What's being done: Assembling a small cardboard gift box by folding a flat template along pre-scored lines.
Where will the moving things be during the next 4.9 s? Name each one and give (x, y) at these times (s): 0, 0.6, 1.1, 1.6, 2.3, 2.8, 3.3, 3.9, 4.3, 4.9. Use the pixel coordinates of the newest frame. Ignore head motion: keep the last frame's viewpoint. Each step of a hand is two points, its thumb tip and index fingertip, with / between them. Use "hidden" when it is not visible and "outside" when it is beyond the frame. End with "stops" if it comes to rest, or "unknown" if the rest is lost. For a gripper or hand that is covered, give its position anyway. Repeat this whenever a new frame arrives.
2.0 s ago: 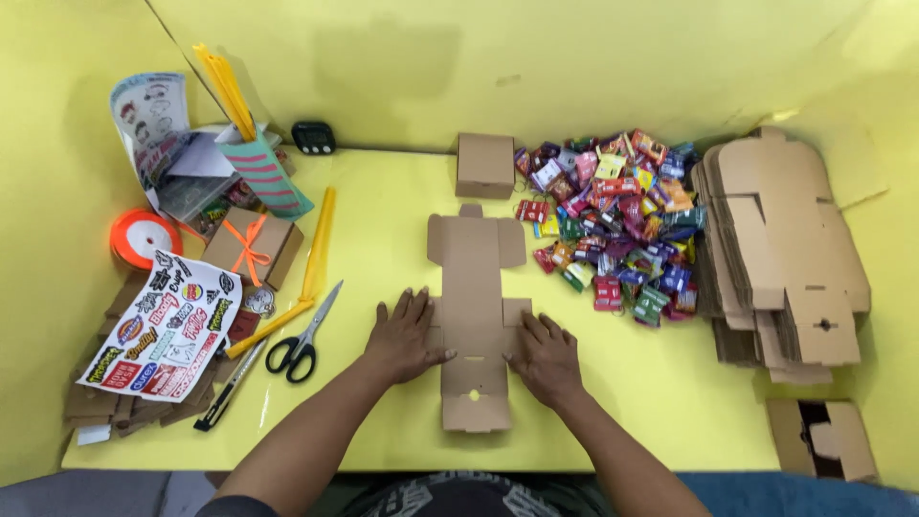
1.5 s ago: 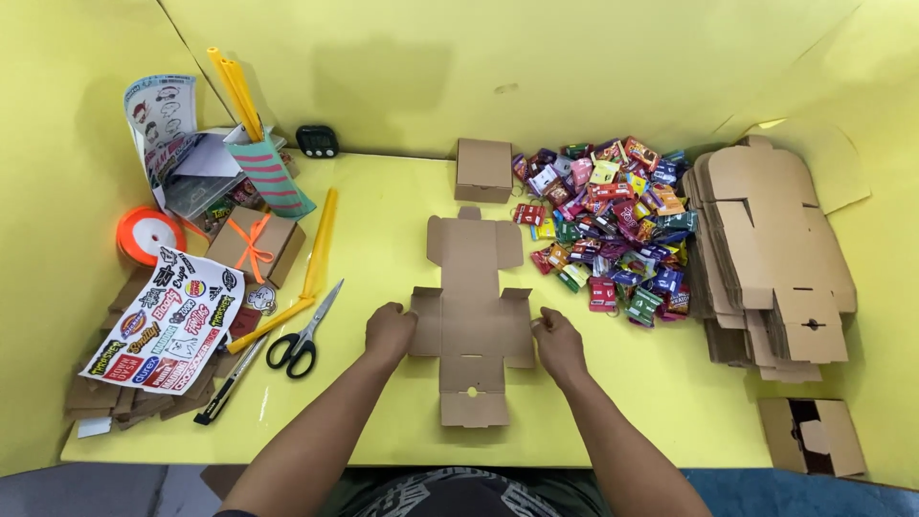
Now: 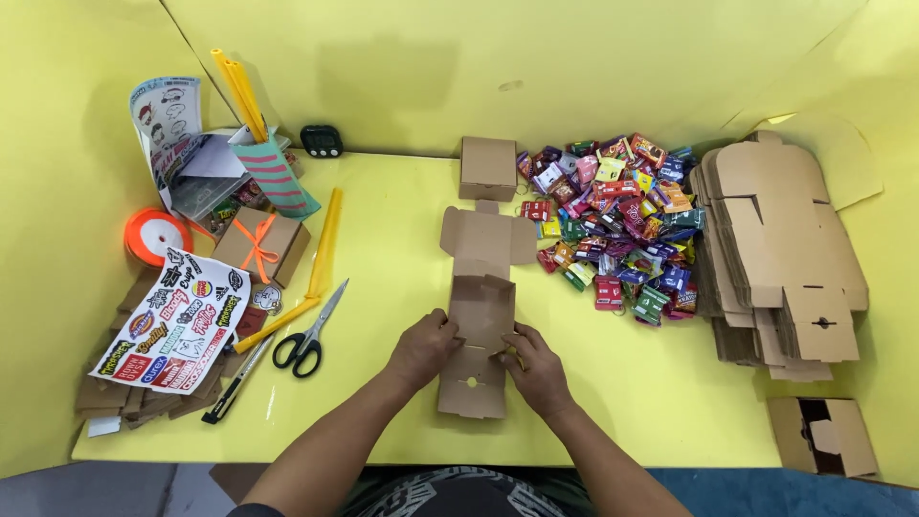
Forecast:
left hand: (457, 341)/(451, 332) (458, 351)/(459, 334) (457, 343)/(466, 278) (453, 356)/(455, 318) (465, 366)/(464, 298) (470, 344)/(459, 304) (465, 354)/(455, 330) (464, 383)/(466, 342) (458, 394)/(467, 347) (452, 412)/(467, 347)
right hand: (504, 353)/(505, 337) (493, 355)/(494, 342) (501, 351)/(501, 314) (501, 356)/(491, 313) (485, 357)/(487, 302) (488, 347)/(494, 300) (506, 372)/(513, 344) (520, 401)/(509, 367) (517, 404)/(500, 363) (505, 400)/(505, 362)

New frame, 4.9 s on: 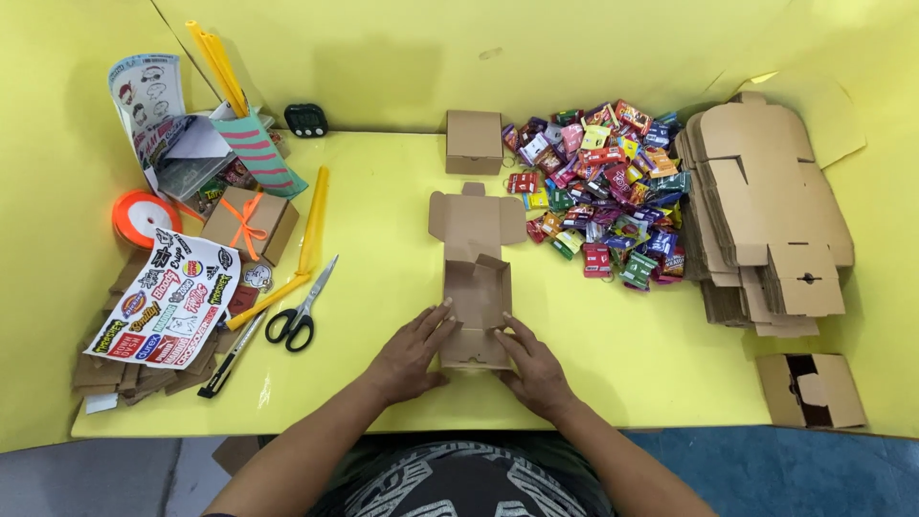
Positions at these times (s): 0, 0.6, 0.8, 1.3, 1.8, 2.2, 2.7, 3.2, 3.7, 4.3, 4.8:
left hand: (444, 382)/(457, 319) (448, 339)/(449, 320) (448, 331)/(446, 315) (442, 291)/(440, 292) (440, 285)/(435, 267) (436, 346)/(440, 317) (453, 321)/(443, 322) (448, 331)/(442, 306) (432, 352)/(448, 320) (438, 384)/(449, 326) (454, 358)/(446, 316)
right hand: (496, 369)/(494, 332) (500, 350)/(503, 310) (499, 335)/(517, 296) (525, 293)/(524, 275) (517, 314)/(526, 285) (506, 358)/(509, 319) (507, 384)/(497, 332) (510, 388)/(494, 332) (507, 383)/(493, 335) (489, 376)/(496, 332) (487, 340)/(498, 318)

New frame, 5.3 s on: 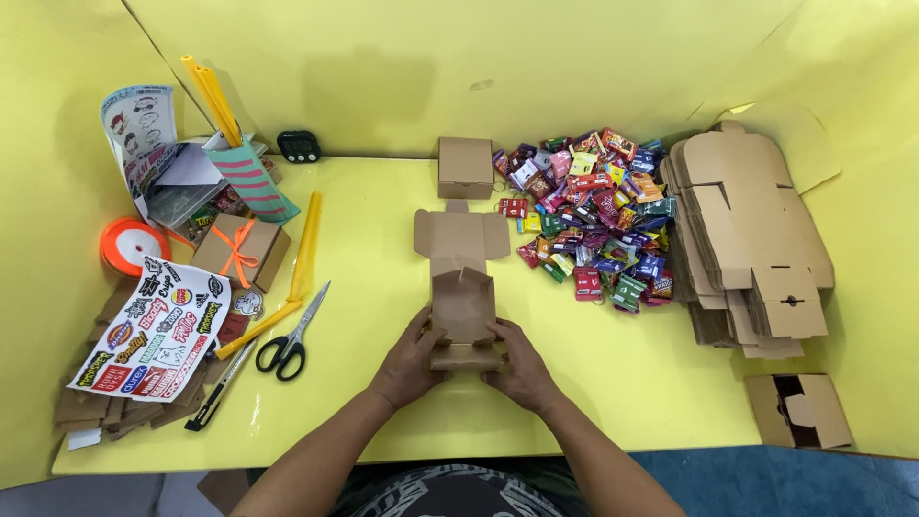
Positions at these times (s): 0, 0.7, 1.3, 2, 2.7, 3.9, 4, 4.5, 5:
left hand: (445, 376)/(442, 334) (437, 343)/(442, 321) (455, 335)/(434, 306) (450, 331)/(431, 306) (452, 335)/(448, 315) (449, 309)/(429, 272) (448, 304)/(440, 274) (453, 309)/(447, 283) (447, 305)/(433, 279)
right hand: (482, 378)/(488, 326) (493, 350)/(492, 317) (486, 347)/(495, 323) (495, 339)/(515, 309) (485, 342)/(488, 320) (472, 338)/(478, 342) (482, 327)/(474, 327) (475, 299)/(479, 279) (477, 300)/(480, 273)

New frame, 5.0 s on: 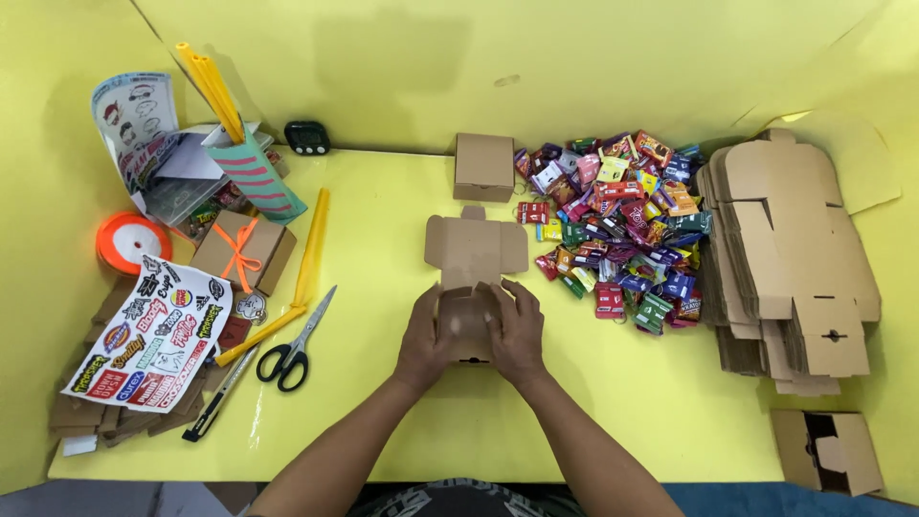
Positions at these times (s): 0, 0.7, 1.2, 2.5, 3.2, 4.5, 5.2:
brown cardboard box template: (468, 326) (475, 342) (477, 344) (475, 340) (480, 360) stops
left hand: (457, 322)/(443, 292) (458, 376)/(461, 373) (456, 383)/(459, 386) (466, 350)/(440, 320) (468, 339)/(439, 307) (448, 360)/(434, 323) (442, 276)/(427, 264)
right hand: (488, 315)/(493, 287) (482, 387)/(472, 376) (481, 387)/(473, 380) (475, 375)/(476, 378) (500, 334)/(496, 314) (519, 366)/(522, 327) (522, 278)/(540, 272)

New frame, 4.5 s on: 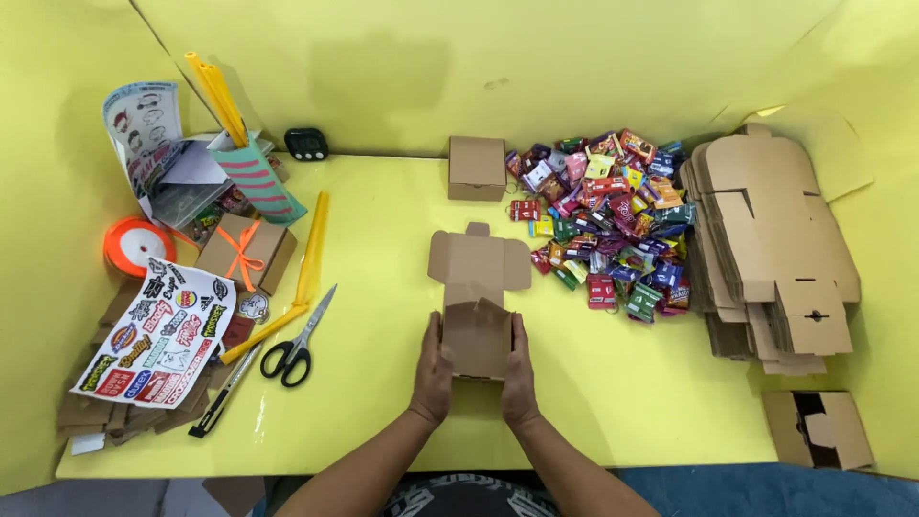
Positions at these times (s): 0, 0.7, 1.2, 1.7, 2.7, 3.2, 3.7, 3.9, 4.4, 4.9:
brown cardboard box template: (477, 342) (476, 346) (471, 342) (475, 351) (475, 350) (475, 349) (480, 347) (482, 325) stops
left hand: (447, 347)/(434, 314) (440, 271)/(425, 261) (441, 277)/(435, 265) (458, 305)/(447, 293) (429, 300)/(435, 289) (417, 303)/(446, 297) (444, 309)/(444, 290) (448, 286)/(446, 270) (443, 281)/(445, 266) (441, 295)/(443, 278)
right hand: (515, 351)/(519, 317) (518, 272)/(535, 266) (520, 281)/(523, 271) (508, 299)/(499, 289) (526, 303)/(520, 297) (521, 316)/(513, 306) (524, 308)/(515, 300) (526, 283)/(518, 278) (523, 296)/(515, 287) (522, 301)/(515, 291)

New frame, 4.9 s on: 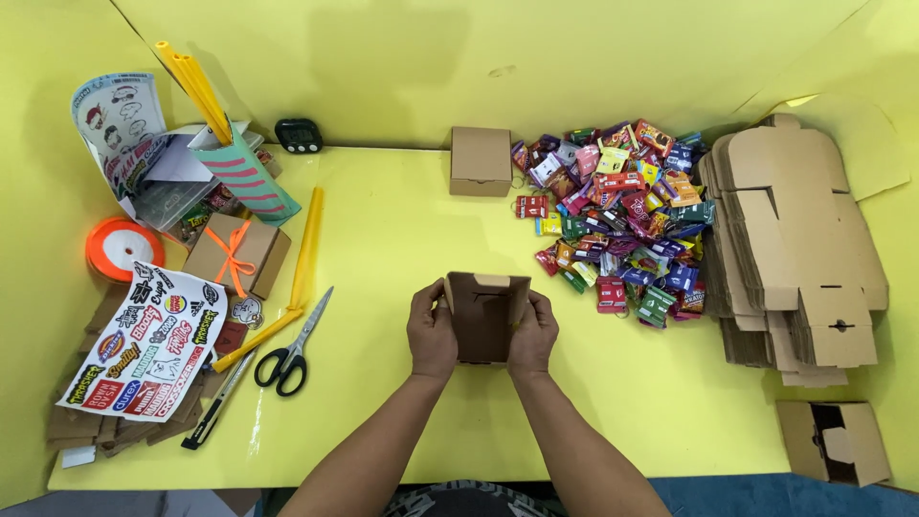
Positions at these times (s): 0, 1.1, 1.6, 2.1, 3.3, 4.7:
left hand: (441, 300)/(443, 282) (434, 307)/(445, 291) (452, 335)/(429, 301) (450, 340)/(434, 305) (455, 353)/(431, 314) (448, 312)/(444, 275)
right hand: (526, 304)/(519, 293) (538, 296)/(521, 297) (511, 326)/(510, 306) (498, 339)/(511, 309) (488, 360)/(504, 316) (515, 326)/(515, 290)

